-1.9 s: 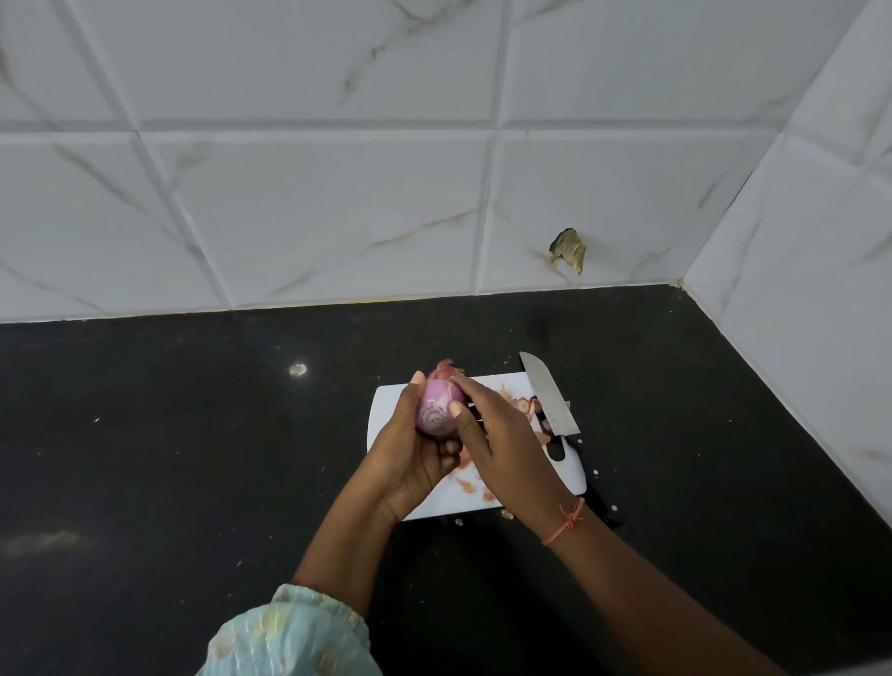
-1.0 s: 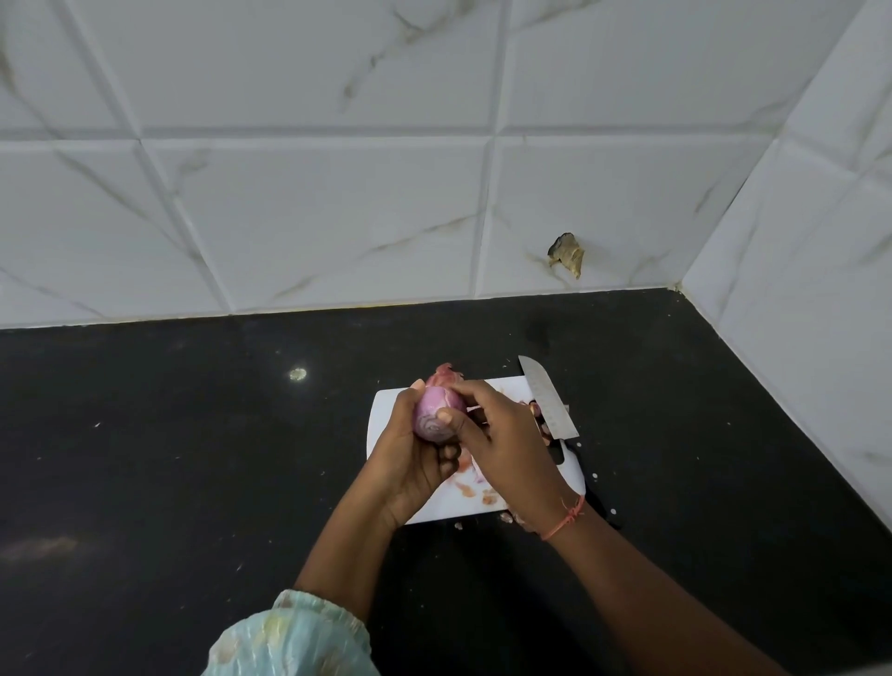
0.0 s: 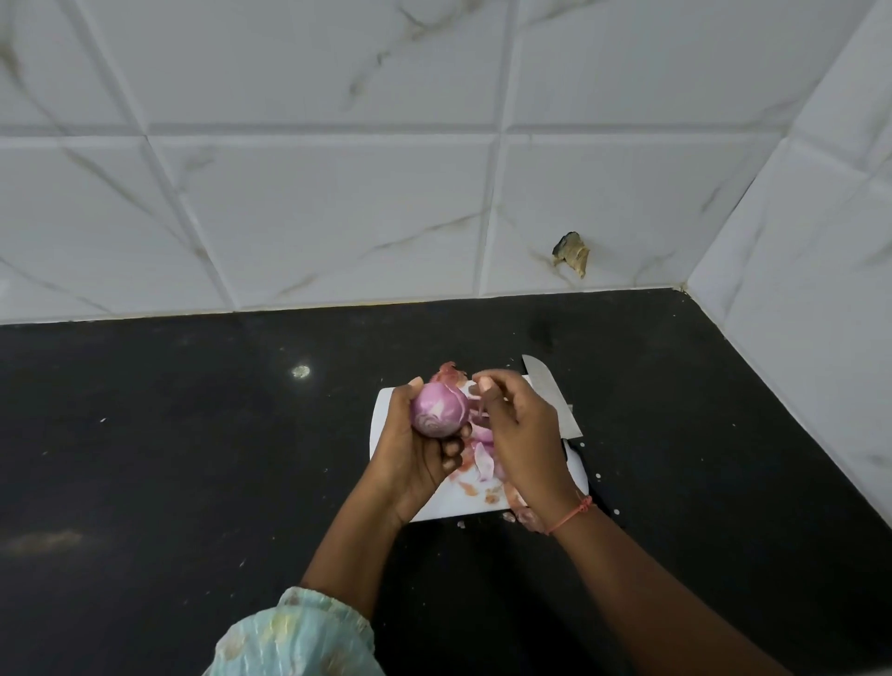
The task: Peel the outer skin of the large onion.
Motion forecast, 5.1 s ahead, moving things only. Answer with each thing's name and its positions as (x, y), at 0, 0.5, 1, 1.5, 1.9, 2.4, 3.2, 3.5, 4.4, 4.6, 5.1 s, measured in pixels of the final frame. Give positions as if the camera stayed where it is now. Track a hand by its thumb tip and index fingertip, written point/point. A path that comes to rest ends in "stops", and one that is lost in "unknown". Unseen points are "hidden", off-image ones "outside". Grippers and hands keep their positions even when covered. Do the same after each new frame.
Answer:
left hand: (425, 379)/(473, 414) (428, 399)/(457, 420) (419, 393)/(455, 415) (418, 384)/(459, 417) (422, 395)/(461, 426) (398, 373)/(460, 389) (442, 387)/(453, 403) (431, 396)/(444, 404) (438, 397)/(445, 407) (439, 400)/(446, 406) (412, 393)/(452, 410)
right hand: (485, 380)/(475, 377) (455, 410)/(438, 387) (446, 408)/(437, 389) (441, 409)/(437, 383) (463, 393)/(458, 402) (433, 412)/(439, 379) (454, 400)/(453, 371) (449, 400)/(448, 380) (449, 396)/(448, 379) (459, 395)/(454, 390) (494, 407)/(476, 405)

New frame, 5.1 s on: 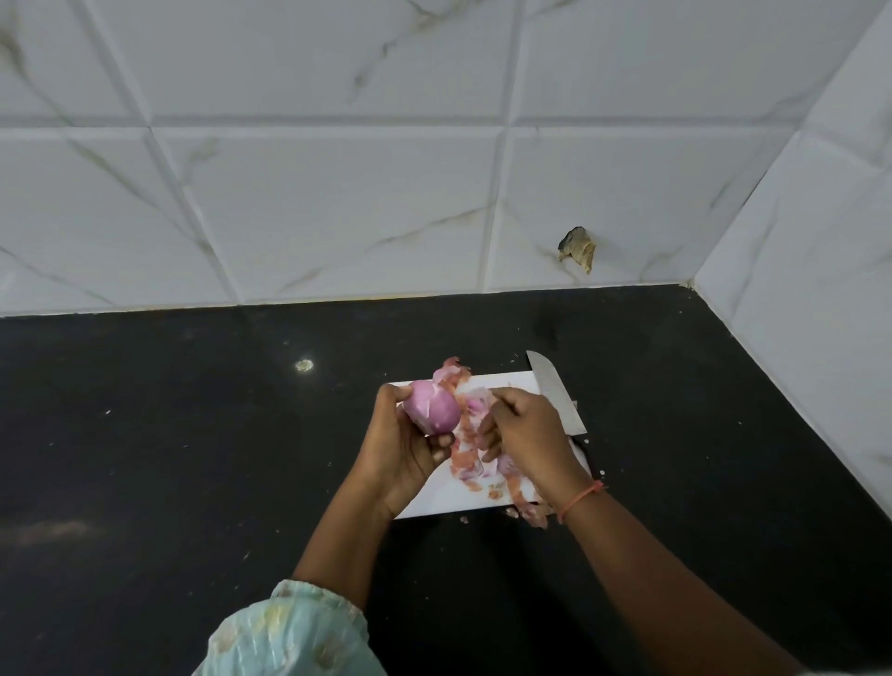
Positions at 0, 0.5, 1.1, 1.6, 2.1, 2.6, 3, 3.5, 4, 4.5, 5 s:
large red onion: (432, 408) (439, 400) (442, 407) (434, 410) (442, 408) (434, 398) (451, 416) (434, 415) (437, 418) (431, 414) (429, 410)
left hand: (416, 388)/(456, 405) (424, 387)/(460, 391) (435, 386)/(463, 406) (438, 388)/(441, 395) (424, 382)/(437, 396) (433, 372)/(428, 373) (438, 386)/(474, 405) (426, 387)/(455, 413) (428, 387)/(458, 408) (420, 387)/(457, 410) (418, 381)/(451, 402)
right hand: (498, 403)/(480, 401) (441, 401)/(443, 365) (453, 401)/(454, 373) (449, 403)/(449, 383) (480, 393)/(471, 395) (463, 396)/(457, 373) (478, 392)/(471, 377) (496, 406)/(503, 388) (452, 386)/(451, 389) (471, 397)/(462, 394) (450, 402)/(453, 404)

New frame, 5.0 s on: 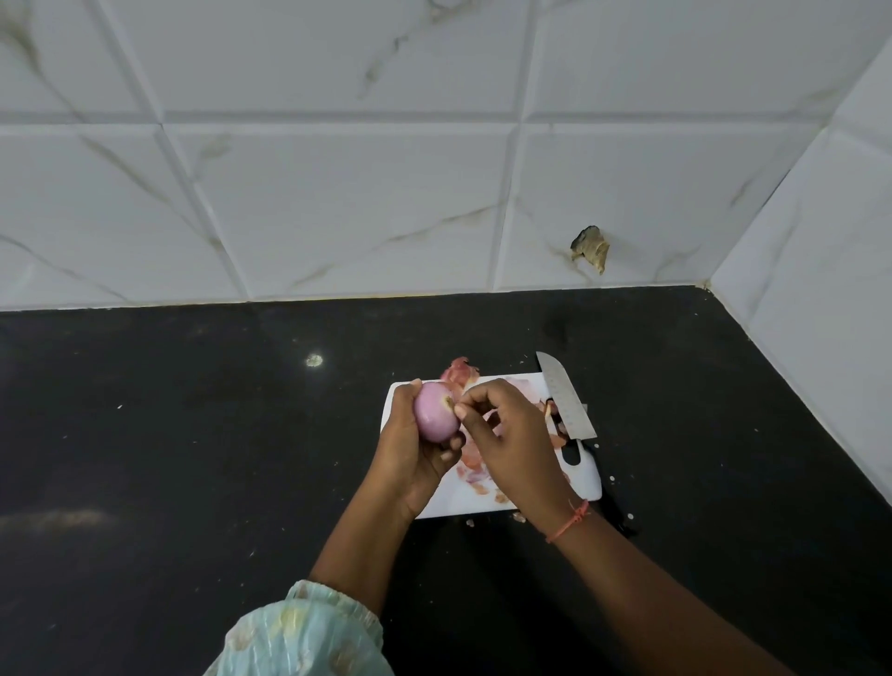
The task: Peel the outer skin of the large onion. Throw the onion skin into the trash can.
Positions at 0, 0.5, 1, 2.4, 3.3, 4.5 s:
large red onion: (436, 413) (431, 413) (425, 416) (410, 443) (403, 453) (403, 453)
small peeled onion: hidden hidden hidden (495, 422) (495, 422) (516, 425)
black-handled kitchen knife: (584, 438) (584, 438) (584, 438) (643, 440) stops
large bunch of onion skins: (472, 456) (472, 456) (472, 456) (472, 456) (488, 423) (514, 444)
left hand: (425, 382)/(459, 404) (420, 382)/(451, 408) (415, 389)/(458, 406) (434, 423)/(420, 428) (461, 448)/(481, 372) (487, 431)/(494, 408)
right hand: (458, 404)/(460, 406) (488, 401)/(483, 418) (459, 409)/(462, 405) (645, 456)/(661, 434) (472, 446)/(492, 383) (521, 439)/(518, 407)

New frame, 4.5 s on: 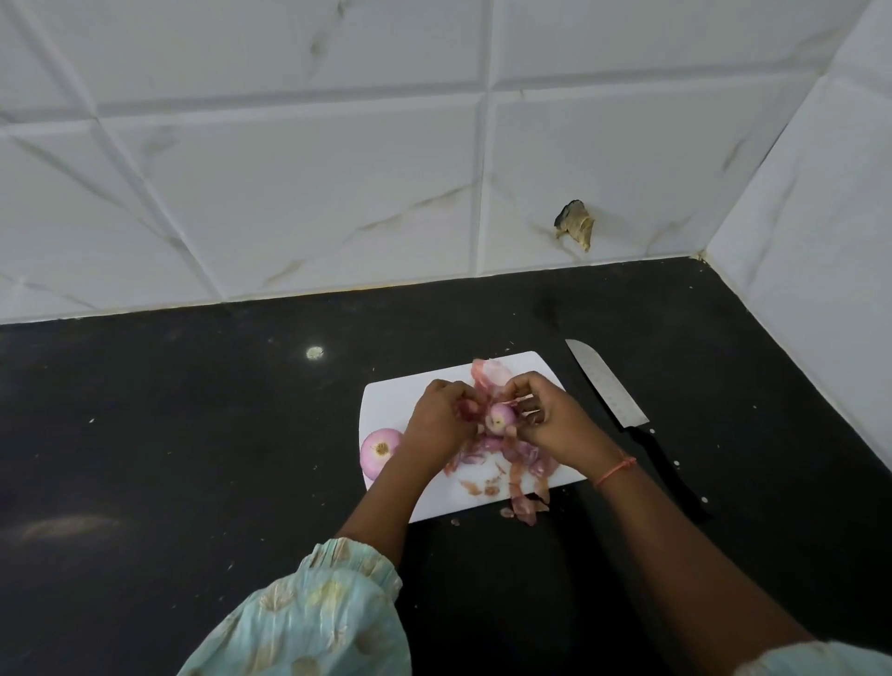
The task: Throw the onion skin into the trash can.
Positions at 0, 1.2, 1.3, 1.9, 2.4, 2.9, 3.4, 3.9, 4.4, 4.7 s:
small peeled onion: (500, 418) (488, 383) (474, 375) (402, 409) stops
large bunch of onion skins: (495, 440) (492, 443) (492, 443) (479, 423) (496, 425) (495, 429) (549, 431) outside outside outside
left hand: (472, 425)/(478, 401) (510, 397)/(499, 368) (493, 383)/(479, 363) (422, 416)/(403, 395) (476, 466)/(481, 392) (478, 402)/(489, 414) (532, 402)/(553, 413) outside outside outside
right hand: (505, 433)/(501, 399) (491, 398)/(498, 366) (499, 390)/(505, 364) (505, 476)/(504, 413) (506, 462)/(508, 399) (493, 395)/(475, 407) (551, 402)/(540, 409) outside outside outside

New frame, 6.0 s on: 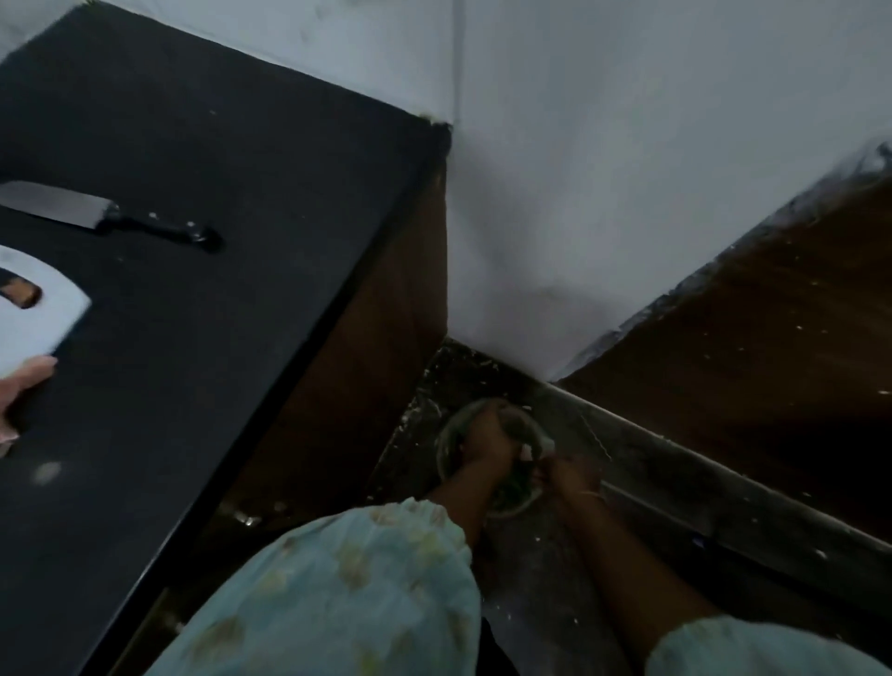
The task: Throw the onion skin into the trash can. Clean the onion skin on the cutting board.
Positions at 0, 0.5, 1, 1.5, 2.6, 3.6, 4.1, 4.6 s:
large bunch of onion skins: (523, 453) (502, 453) stops
small bunch of onion skin scraps: (17, 387) (17, 387) (17, 387) (17, 387) outside (10, 339) (89, 305) (488, 403)
left hand: (518, 445)/(505, 418) (490, 430)/(480, 429) (488, 397)/(493, 397) outside outside outside outside (491, 398)/(500, 389)

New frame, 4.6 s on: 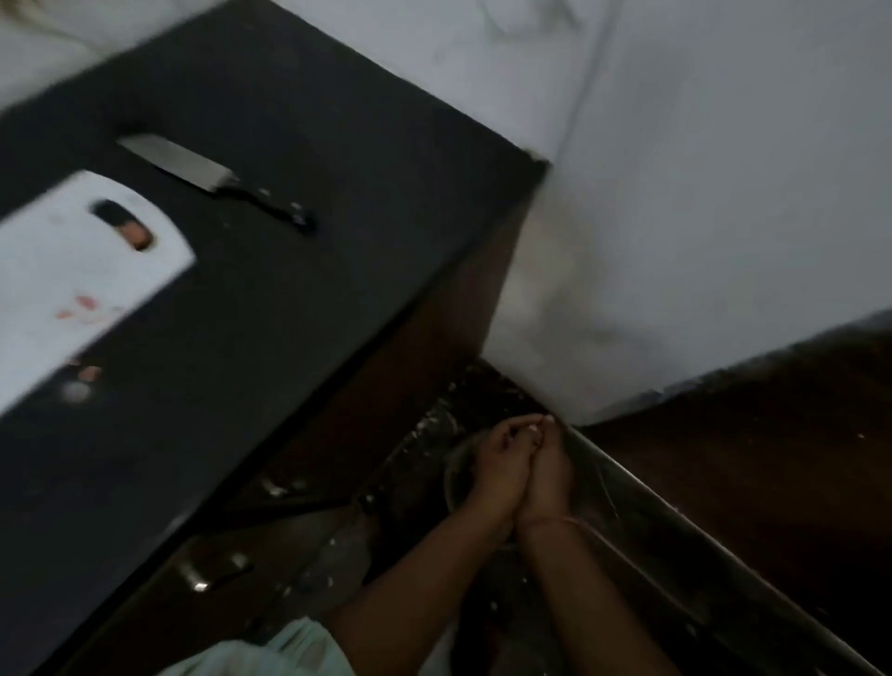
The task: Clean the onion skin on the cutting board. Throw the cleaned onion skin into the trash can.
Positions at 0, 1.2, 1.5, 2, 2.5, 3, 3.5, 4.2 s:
small bunch of onion skin scraps: (531, 439) (505, 479) (510, 472) hidden hidden hidden hidden hidden
white plastic cutting board: (42, 290) (42, 290) (42, 290) (42, 290) (42, 290) (42, 290) (42, 290) (74, 309)
left hand: (538, 435)/(548, 428) (493, 445)/(519, 480) (505, 442)/(531, 471) (566, 458)/(565, 460) (246, 252)/(253, 228) outside outside outside
right hand: (520, 417)/(509, 420) (499, 492)/(500, 483) (497, 491)/(496, 480) (555, 466)/(566, 444) (259, 315)/(259, 290) (122, 402)/(102, 403) outside (48, 332)/(26, 318)

